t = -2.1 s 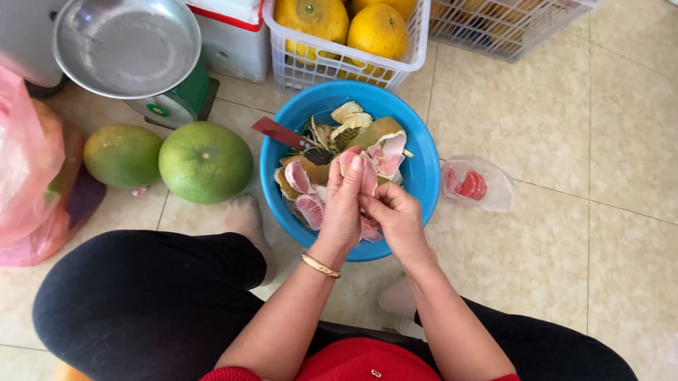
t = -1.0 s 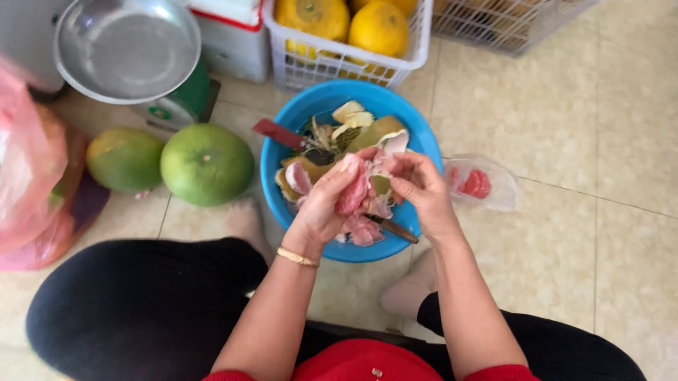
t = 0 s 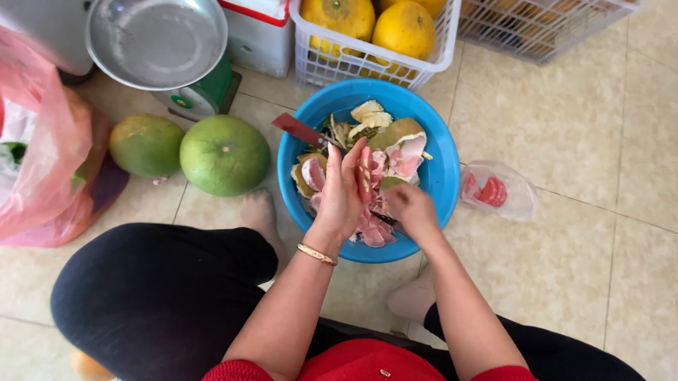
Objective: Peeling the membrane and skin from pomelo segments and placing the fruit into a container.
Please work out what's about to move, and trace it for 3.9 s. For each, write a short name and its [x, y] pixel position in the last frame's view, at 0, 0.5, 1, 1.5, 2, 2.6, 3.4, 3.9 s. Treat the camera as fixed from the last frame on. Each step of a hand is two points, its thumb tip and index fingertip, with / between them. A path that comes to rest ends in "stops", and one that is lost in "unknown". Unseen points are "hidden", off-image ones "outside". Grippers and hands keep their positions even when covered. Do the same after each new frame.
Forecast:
pink pomelo segment: [364, 176] [382, 180] [385, 182] [388, 172] [389, 177] [391, 175] stops
left hand: [326, 148]/[363, 137] [352, 150]/[383, 138] [349, 141]/[395, 143] [378, 163]/[388, 140] [362, 146]/[397, 126] [386, 152]/[396, 142] [350, 147]/[397, 131] [374, 158]/[405, 130]
right hand: [390, 196]/[386, 191] [397, 174]/[400, 168] [403, 181]/[406, 177] [407, 184]/[406, 179] [394, 189]/[397, 186] [408, 193]/[406, 184] [400, 189]/[401, 187] [397, 193]/[397, 188]

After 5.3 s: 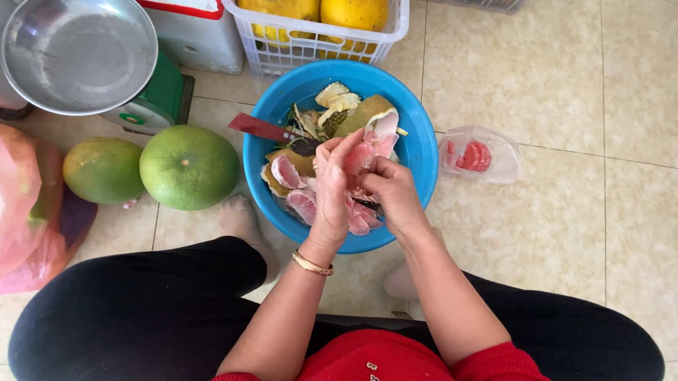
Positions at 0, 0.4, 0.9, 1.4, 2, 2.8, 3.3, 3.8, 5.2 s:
pink pomelo segment: [357, 161] [322, 163] [336, 173] [339, 174] [350, 175] [361, 178] [358, 176] [361, 175] [369, 178]
small wooden-handled knife: hidden [372, 205] [367, 208] [412, 243] [380, 233] [391, 227] [385, 229] [386, 223] [392, 220]
left hand: [335, 168]/[359, 132] [281, 140]/[320, 121] [320, 144]/[338, 135] [308, 148]/[340, 142] [308, 151]/[347, 150] [314, 152]/[359, 154] [310, 149]/[348, 155] [318, 154]/[362, 165] [331, 160]/[360, 149]
right hand: [353, 180]/[355, 178] [370, 183]/[385, 195] [381, 214]/[364, 194] [403, 230]/[400, 184] [376, 246]/[372, 203] [383, 244]/[386, 204] [384, 251]/[390, 203] [383, 246]/[387, 198] [388, 239]/[392, 191]

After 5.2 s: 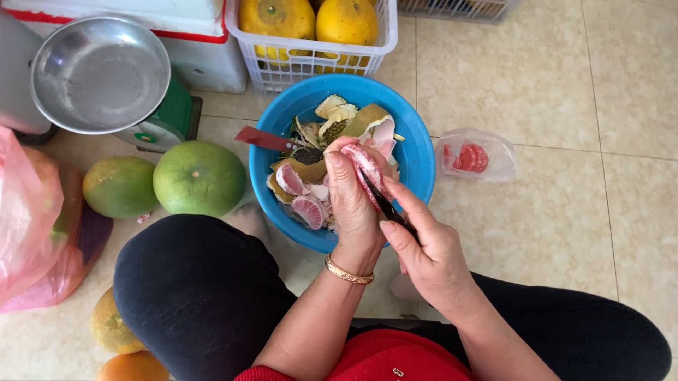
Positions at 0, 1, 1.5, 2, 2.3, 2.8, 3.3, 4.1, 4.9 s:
pink pomelo segment: [366, 171] [366, 174] [380, 176] [374, 175] [376, 173] [380, 177] [382, 182] [382, 182] [387, 186]
small wooden-handled knife: [390, 212] [394, 211] [406, 205] [405, 210] [400, 211] [406, 203] [489, 201] [406, 218] [407, 206]
left hand: [329, 157]/[356, 146] [329, 155]/[353, 144] [347, 151]/[363, 145] [339, 151]/[367, 146] [343, 153]/[365, 146] [360, 159]/[375, 152] [368, 166]/[381, 154] [365, 176]/[376, 150] [376, 179]/[386, 159]
right hand: [387, 228]/[387, 184] [387, 221]/[386, 178] [406, 219]/[401, 191] [405, 230]/[406, 175] [397, 227]/[394, 178] [399, 219]/[400, 179] [484, 189]/[473, 149] [401, 231]/[399, 180] [402, 224]/[400, 184]

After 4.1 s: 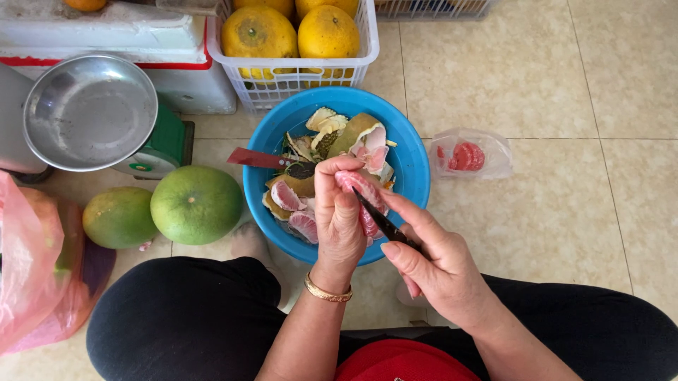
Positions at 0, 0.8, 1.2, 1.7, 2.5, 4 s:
pink pomelo segment: [364, 201] [369, 206] [384, 212] [386, 218] [327, 194] [475, 158]
small wooden-handled knife: [394, 233] [394, 221] [442, 235] [427, 229] hidden [384, 196]
left hand: [345, 199]/[358, 168] [355, 201]/[368, 177] [376, 206]/[386, 191] [379, 210]/[389, 192] [310, 162]/[338, 162] [440, 174]/[429, 166]
right hand: [389, 248]/[383, 196] [389, 241]/[384, 200] [436, 227]/[407, 196] [427, 243]/[406, 206] [365, 214]/[377, 213] [478, 158]/[478, 148]

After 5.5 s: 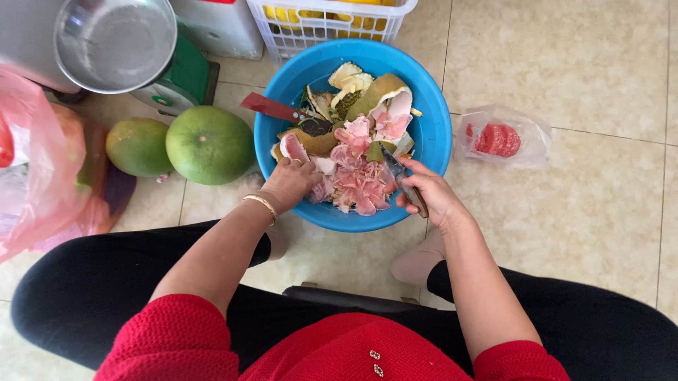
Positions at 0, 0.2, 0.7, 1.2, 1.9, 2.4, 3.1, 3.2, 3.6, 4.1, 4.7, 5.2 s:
small wooden-handled knife: [405, 182] [405, 184] [385, 215] [356, 227] [360, 212] [358, 210] [363, 211] [364, 210] [367, 205] [365, 203] [373, 197] [374, 199]
pink pomelo segment: [314, 186] [309, 158] [335, 169] [332, 158] [333, 164] [340, 164] [334, 169] [338, 169] [343, 171] [343, 174] [345, 172] [351, 163]
left hand: [309, 178]/[315, 179] [317, 159]/[300, 152] [328, 149]/[333, 159] [314, 133]/[327, 137] [323, 131]/[339, 139] [327, 131]/[342, 141] [327, 132]/[340, 147] [331, 134]/[345, 147] [334, 136]/[345, 146] [328, 139]/[348, 135] [330, 139]/[352, 137] [351, 152]/[354, 132]
right hand: [405, 182]/[398, 160] [408, 174]/[397, 166] [381, 194]/[378, 170] [351, 216]/[350, 181] [366, 199]/[354, 174] [353, 204]/[358, 167] [355, 200]/[357, 158] [359, 195]/[358, 158] [373, 189]/[363, 159] [360, 189]/[359, 152] [378, 182]/[368, 150] [378, 180]/[366, 149]

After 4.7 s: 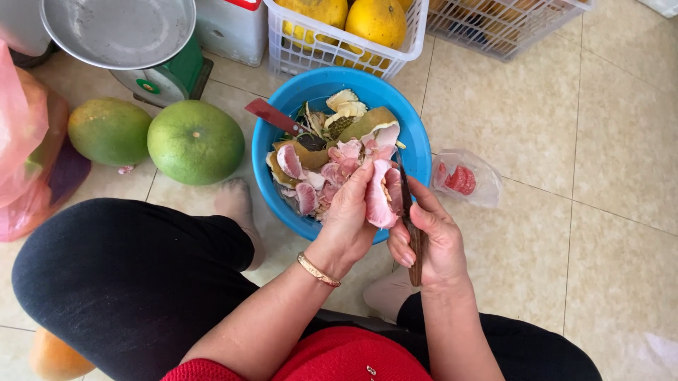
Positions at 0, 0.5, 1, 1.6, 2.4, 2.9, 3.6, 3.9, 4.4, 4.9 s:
small wooden-handled knife: [409, 220] [410, 222] [410, 222] [408, 212] [356, 216] stops
pink pomelo segment: [382, 195] [392, 188] [385, 184] [356, 177] [346, 162] [352, 166] [343, 164] [343, 164] [344, 173] [338, 164]
left hand: [372, 163]/[389, 164] [393, 177]/[392, 160] [378, 168]/[379, 160] [354, 149]/[362, 154] [342, 152]/[349, 121] [345, 162]/[356, 131] [313, 134]/[345, 129] [315, 129]/[347, 131] [323, 134]/[356, 144] [332, 141]/[330, 134]
right hand: [414, 207]/[408, 178] [414, 206]/[405, 176] [417, 206]/[409, 177] [394, 183]/[397, 173] [358, 178]/[357, 175] [364, 183]/[360, 184] [389, 165]/[384, 168] [363, 183]/[372, 168] [439, 139]/[450, 147] [363, 187]/[364, 177]

